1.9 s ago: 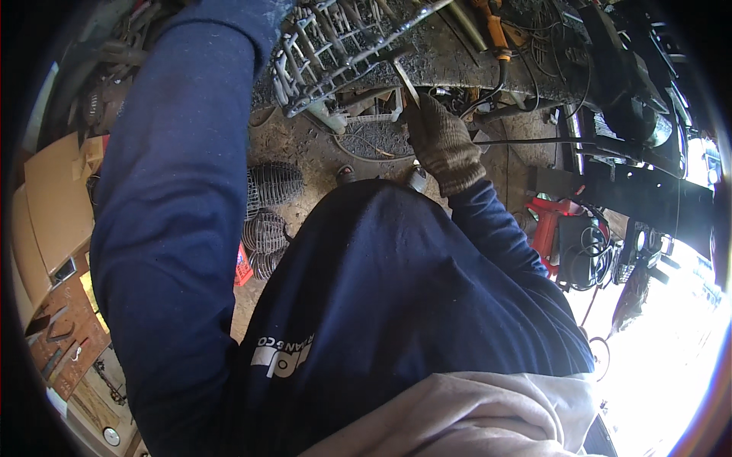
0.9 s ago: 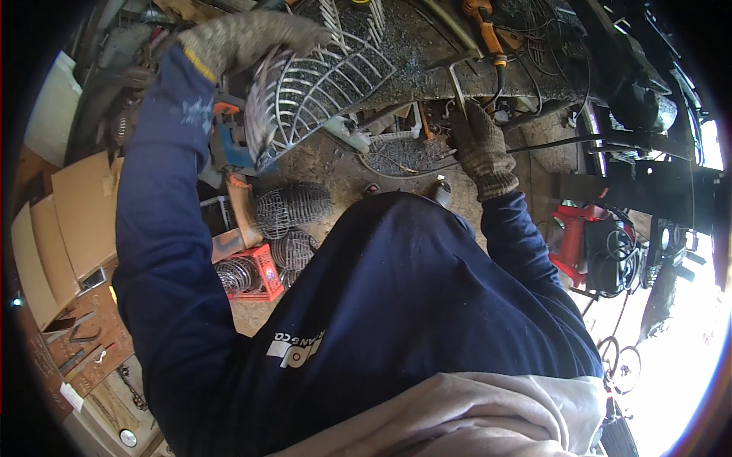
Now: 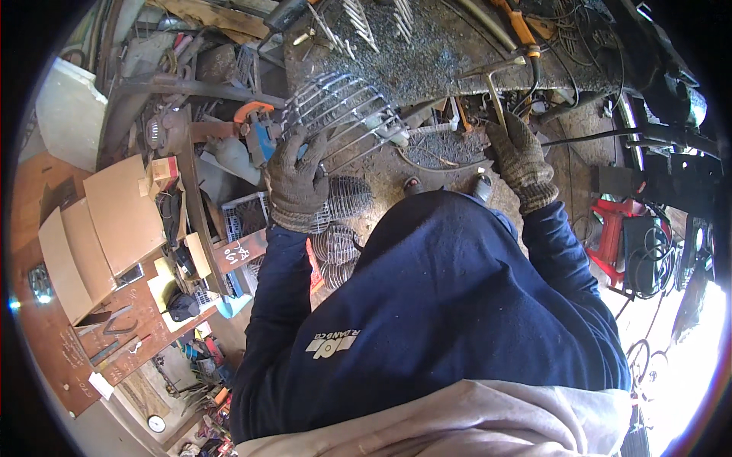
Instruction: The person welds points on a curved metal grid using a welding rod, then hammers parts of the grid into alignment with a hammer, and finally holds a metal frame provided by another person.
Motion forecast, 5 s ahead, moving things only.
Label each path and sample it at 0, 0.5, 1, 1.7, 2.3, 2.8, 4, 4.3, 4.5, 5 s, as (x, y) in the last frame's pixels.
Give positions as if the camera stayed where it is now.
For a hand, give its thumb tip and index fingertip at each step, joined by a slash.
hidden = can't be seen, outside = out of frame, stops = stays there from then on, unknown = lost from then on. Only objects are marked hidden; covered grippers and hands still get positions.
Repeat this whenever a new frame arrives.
metal chipping hammer: (494, 96) (477, 111) (455, 112) (426, 107) (433, 116) (419, 115) (403, 109) (399, 100) (382, 97) (379, 91)
left hand: (313, 170)/(322, 136) (332, 175)/(330, 151) (343, 171)/(334, 136) (346, 174)/(344, 140) (347, 173)/(345, 142) (347, 171)/(344, 141) (340, 174)/(339, 155) (341, 172)/(340, 157) stops
right hand: (489, 124)/(488, 122) (483, 140)/(483, 136) (456, 140)/(453, 131) (419, 128)/(422, 126) (414, 128)/(420, 115) (421, 134)/(425, 122) (398, 124)/(401, 115) (393, 123)/(396, 116) (388, 125)/(389, 114) (374, 113)/(381, 114)

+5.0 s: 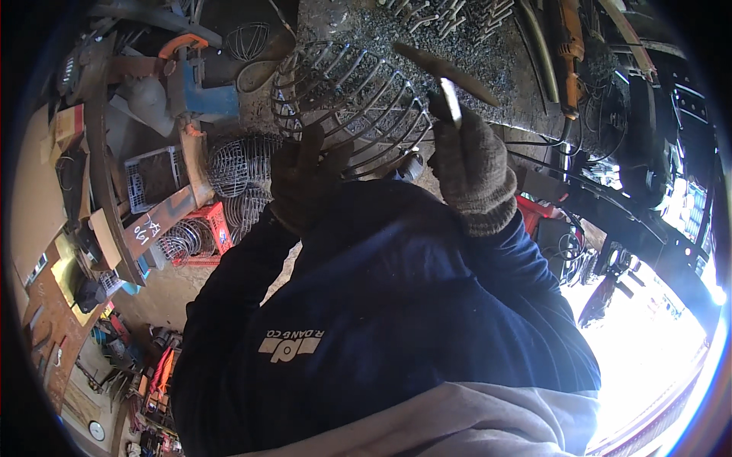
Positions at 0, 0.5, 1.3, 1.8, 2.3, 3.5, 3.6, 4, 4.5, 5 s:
curved metal wire grid: (350, 105) (347, 105) (334, 104) (382, 108) (410, 108) (347, 60) (371, 66) (376, 83) (374, 79) (397, 84)
metal chipping hammer: (450, 98) (458, 78) (490, 109) (501, 130) (506, 128) (509, 121) (508, 121) (505, 121) (502, 114) (508, 110)
left hand: (339, 158)/(345, 140) (335, 156)/(346, 142) (278, 178)/(232, 125) (337, 164)/(370, 153) (355, 152)/(346, 108) (234, 125)/(272, 104) (245, 120)/(298, 89) (253, 113)/(309, 86) (242, 137)/(274, 81) (274, 177)/(276, 92)
right hand: (438, 125)/(437, 123) (443, 112)/(443, 102) (482, 132)/(458, 129) (508, 159)/(474, 148) (505, 152)/(476, 144) (508, 143)/(482, 135) (503, 144)/(482, 136) (500, 145)/(480, 136) (489, 143)/(480, 130) (504, 140)/(494, 131)

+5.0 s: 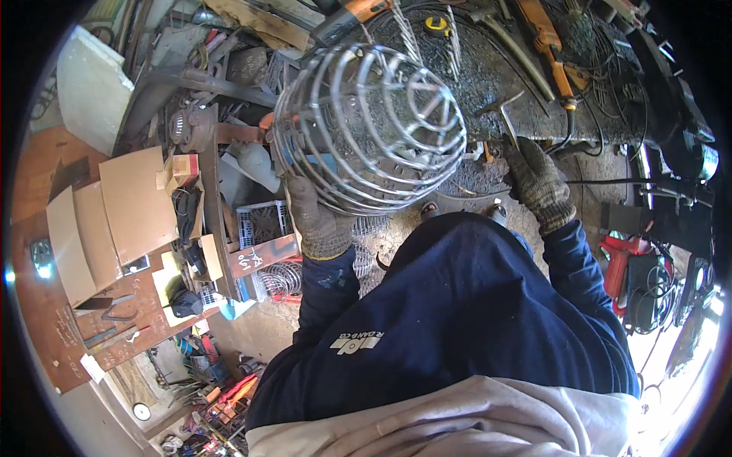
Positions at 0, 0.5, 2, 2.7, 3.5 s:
curved metal wire grid: (369, 128) (361, 130) (362, 146) (361, 127) (367, 129)
metal chipping hammer: (509, 126) (512, 102) (513, 141) (470, 152) (500, 147)
left hand: (294, 185)/(304, 146) (364, 217)/(356, 189) (363, 196)/(358, 165) (377, 174)/(329, 138) (338, 143)/(317, 124)
right hand: (510, 154)/(508, 150) (514, 127)/(515, 118) (506, 166)/(500, 155) (477, 178)/(477, 168) (492, 178)/(492, 158)

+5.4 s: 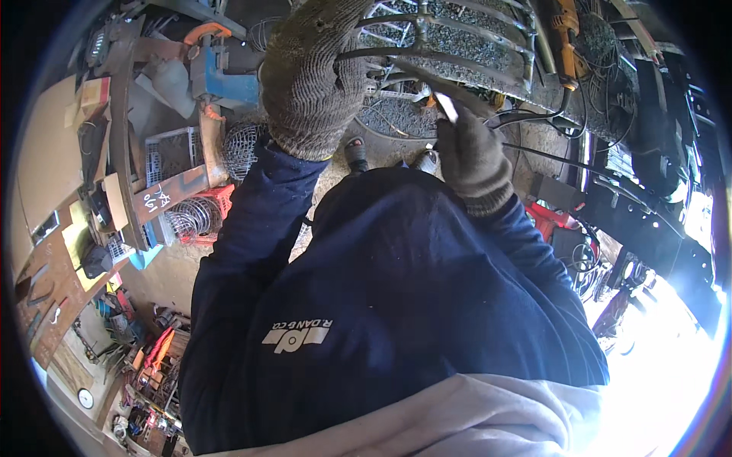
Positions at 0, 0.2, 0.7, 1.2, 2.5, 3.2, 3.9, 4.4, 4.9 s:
curved metal wire grid: (429, 40) (425, 39) (440, 35) (441, 30) (423, 30) (434, 41) (423, 30) stops
metal chipping hammer: (446, 106) (450, 91) (438, 80) (435, 85) (440, 107) (426, 96) stops
left hand: (346, 30)/outside (347, 27)/outside (351, 30)/outside (360, 21)/outside (359, 17)/outside (369, 34)/outside (362, 19)/outside (356, 10)/outside (354, 16)/outside

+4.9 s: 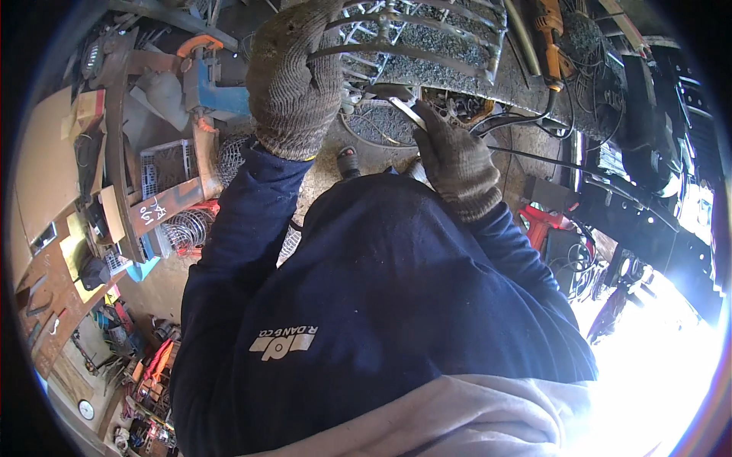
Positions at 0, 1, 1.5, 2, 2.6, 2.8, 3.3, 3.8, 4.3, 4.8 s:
curved metal wire grid: (400, 39) (387, 22) (403, 21) (394, 26) (399, 14) (391, 10) (403, 16) (406, 18) (405, 18) (465, 15)
metal chipping hammer: (406, 110) (448, 98) (412, 105) (420, 94) (427, 109) (403, 93) (409, 95) (410, 95) (411, 96) (457, 99)
left hand: (332, 31)/(316, 3) (333, 9)/outside outside outside outside outside outside outside outside (402, 20)/outside
right hand: (421, 134)/(421, 101) (441, 139)/(436, 121) (408, 135)/(414, 112) (415, 126)/(422, 105) (409, 130)/(417, 111) (404, 126)/(414, 108) (408, 128)/(419, 110) (406, 126)/(417, 111) (405, 127)/(414, 113) (432, 123)/(434, 109)

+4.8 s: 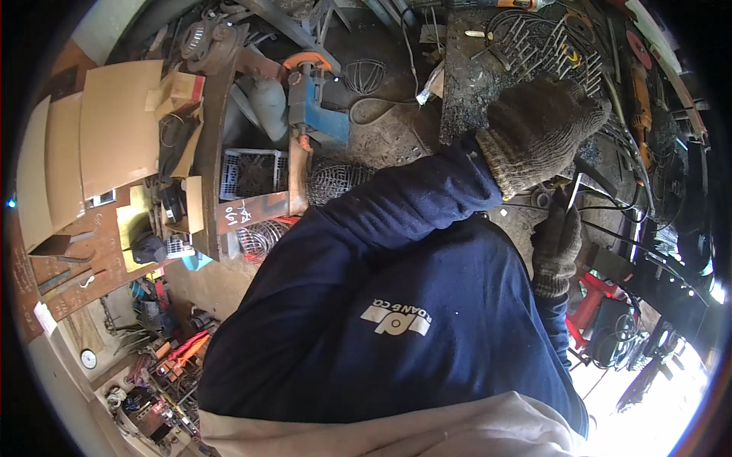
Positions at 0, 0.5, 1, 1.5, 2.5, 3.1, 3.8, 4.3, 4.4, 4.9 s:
curved metal wire grid: (615, 143) (588, 125) (613, 141) (624, 146) (597, 130) (598, 131) (601, 134) (595, 129) stops
metal chipping hammer: (575, 187) (565, 199) (566, 194) (558, 190) (543, 181) (549, 179) (561, 184) (565, 180) (554, 179) (557, 180)
left hand: (572, 130)/(595, 109) (566, 103)/(595, 83) (573, 123)/(590, 107) (583, 138)/(599, 112) (565, 104)/(599, 89) (561, 108)/(592, 89) (569, 109)/(604, 96) (572, 105)/(599, 88) (577, 106)/(604, 89) (596, 98)/(606, 86)
right hand: (555, 205)/(555, 191) (541, 205)/(546, 191) (544, 212)/(543, 200) (543, 202)/(542, 199) (534, 206)/(538, 194) (539, 200)/(544, 189) (541, 197)/(548, 188) (547, 199)/(554, 191) stops

